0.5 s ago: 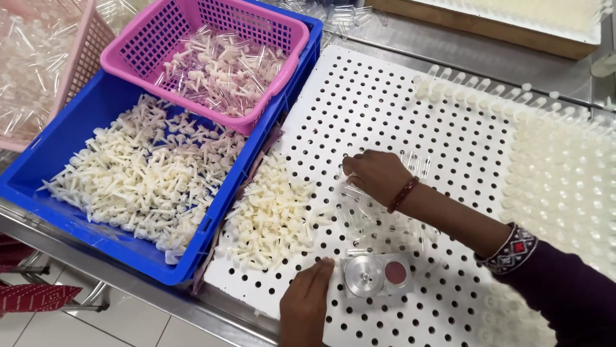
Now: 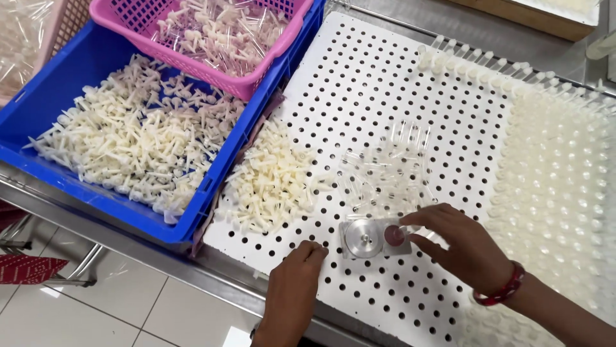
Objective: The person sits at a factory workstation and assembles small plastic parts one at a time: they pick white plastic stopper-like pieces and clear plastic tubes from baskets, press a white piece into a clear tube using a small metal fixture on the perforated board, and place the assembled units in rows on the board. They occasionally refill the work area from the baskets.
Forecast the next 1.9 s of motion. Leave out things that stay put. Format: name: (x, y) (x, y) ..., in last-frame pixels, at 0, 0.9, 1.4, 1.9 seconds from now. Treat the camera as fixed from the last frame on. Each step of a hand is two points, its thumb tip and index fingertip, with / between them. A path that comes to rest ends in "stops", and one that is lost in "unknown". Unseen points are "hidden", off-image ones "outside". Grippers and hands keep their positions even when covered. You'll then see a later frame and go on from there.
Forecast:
clear plastic tube: (422, 232) (427, 226) (406, 238) (398, 230)
white plastic stopper: hidden (386, 256) (388, 237) (387, 236)
left hand: (314, 271)/(323, 254) (384, 264)/(390, 247) (381, 246)/(384, 230) (380, 246)/(387, 232)
right hand: (412, 241)/(405, 217) (447, 241)/(434, 226) (418, 245)/(412, 227) (409, 228)/(398, 220)

